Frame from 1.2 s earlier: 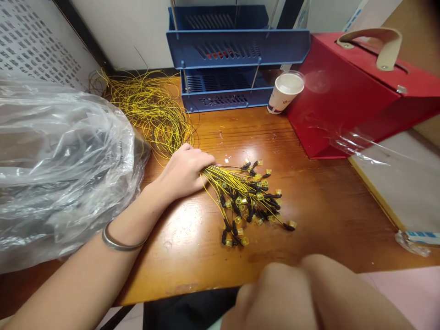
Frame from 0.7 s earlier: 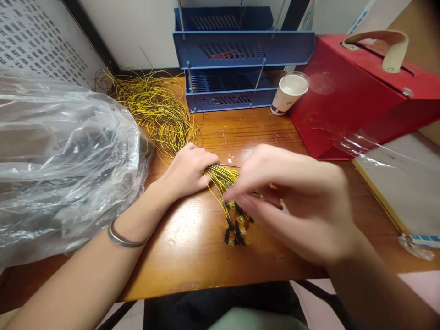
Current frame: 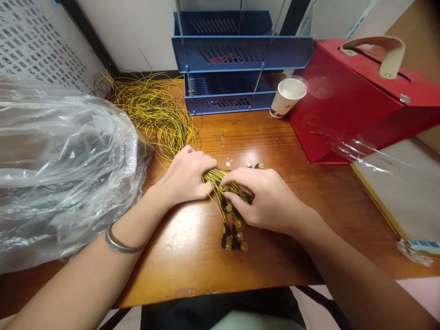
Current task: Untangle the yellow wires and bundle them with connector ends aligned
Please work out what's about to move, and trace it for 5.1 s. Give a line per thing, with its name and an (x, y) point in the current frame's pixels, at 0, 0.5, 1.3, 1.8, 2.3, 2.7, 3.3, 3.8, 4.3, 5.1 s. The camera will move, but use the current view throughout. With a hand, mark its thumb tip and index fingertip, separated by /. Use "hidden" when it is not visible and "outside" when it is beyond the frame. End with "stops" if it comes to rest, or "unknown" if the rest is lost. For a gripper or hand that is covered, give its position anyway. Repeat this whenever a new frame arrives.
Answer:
left hand: (214, 178)/(213, 176) (212, 178)/(212, 176) (204, 175)/(209, 172) (205, 174)/(209, 173) (210, 174)/(209, 173) (216, 169)/(208, 174) (214, 165)/(206, 172) (210, 164)/(202, 172) stops
right hand: (230, 192)/(222, 188) (227, 190)/(222, 189) (246, 210)/(239, 213) (240, 179)/(235, 179) (236, 160)/(227, 158) (227, 181)/(219, 176) (232, 179)/(226, 178) (257, 191)/(253, 189) (249, 176)/(243, 178) (256, 185)/(255, 188)

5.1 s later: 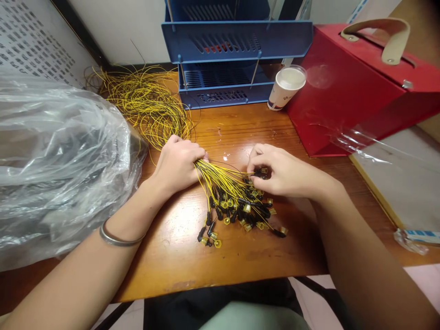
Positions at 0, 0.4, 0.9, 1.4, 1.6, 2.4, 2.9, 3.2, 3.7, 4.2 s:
right hand: (253, 179)/(252, 182) (236, 176)/(236, 168) (213, 189)/(209, 159) (220, 195)/(212, 165) (211, 187)/(210, 155) (206, 240)/(214, 245) (222, 244)/(229, 246) (223, 243)/(232, 249) (226, 215)/(232, 208) (213, 187)/(204, 152)

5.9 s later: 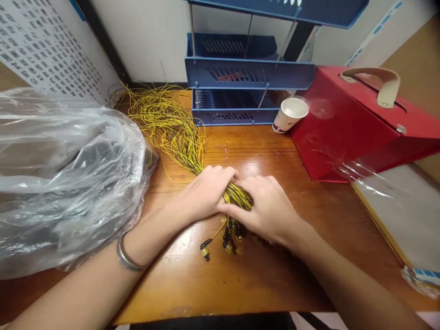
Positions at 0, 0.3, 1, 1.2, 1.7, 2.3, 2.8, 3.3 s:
bundle of yellow wires with black connectors: (206, 176) (206, 172) (216, 171) (214, 165) (229, 172) (239, 168) (244, 174) (244, 175)
left hand: (232, 191)/(233, 184) (231, 188)/(239, 183) (230, 177)/(237, 184) (220, 152)/(219, 155) (228, 155)/(236, 162) (241, 170)/(247, 176) (246, 181)/(245, 186) (225, 165)/(220, 185)
right hand: (220, 203)/(231, 188) (225, 204)/(230, 194) (237, 190)/(241, 205) (238, 192)/(245, 211) (284, 208)/(293, 212) (254, 186)/(249, 190) (247, 198)/(244, 191) (250, 190)/(246, 195)

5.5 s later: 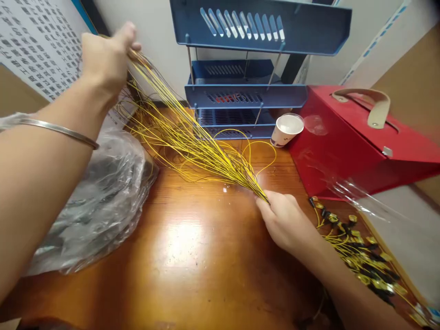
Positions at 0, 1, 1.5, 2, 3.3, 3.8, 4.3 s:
bundle of yellow wires with black connectors: (230, 170) (235, 171) (240, 171) (234, 170) (207, 170) (187, 168) (193, 179)
right hand: (257, 197)/(264, 212) (258, 198)/(263, 212) (262, 194)/(270, 208) (255, 193)/(264, 209) (262, 182)/(258, 175) (268, 261)/(255, 248) (240, 243)/(231, 225)

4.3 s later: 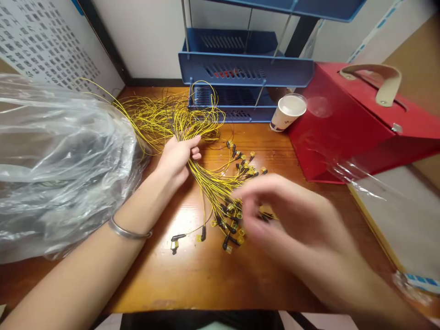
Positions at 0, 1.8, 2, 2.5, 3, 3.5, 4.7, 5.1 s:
bundle of yellow wires with black connectors: (190, 161) (188, 141) (186, 133) (188, 152) (190, 152) (194, 150) stops
right hand: (243, 222)/(232, 206) (168, 148)/(172, 157) (178, 149)/(179, 154) (233, 162)/(230, 157) (250, 178)/(237, 169) (255, 179)/(244, 170) stops

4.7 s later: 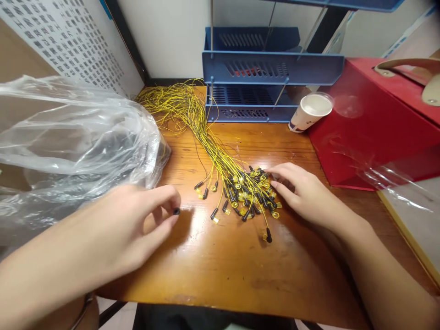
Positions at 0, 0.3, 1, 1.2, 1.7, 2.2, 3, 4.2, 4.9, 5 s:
bundle of yellow wires with black connectors: (210, 147) (210, 147) (210, 147) (210, 147) (210, 147) (210, 147) (213, 155) stops
right hand: (273, 180)/(264, 174) (273, 181)/(264, 173) (273, 178)/(263, 169) (274, 176)/(261, 167) (279, 176)/(269, 169) (266, 239)/(277, 235) (270, 216)/(264, 216) (264, 217)/(267, 215) (266, 224)/(270, 212) (266, 225)/(268, 215)

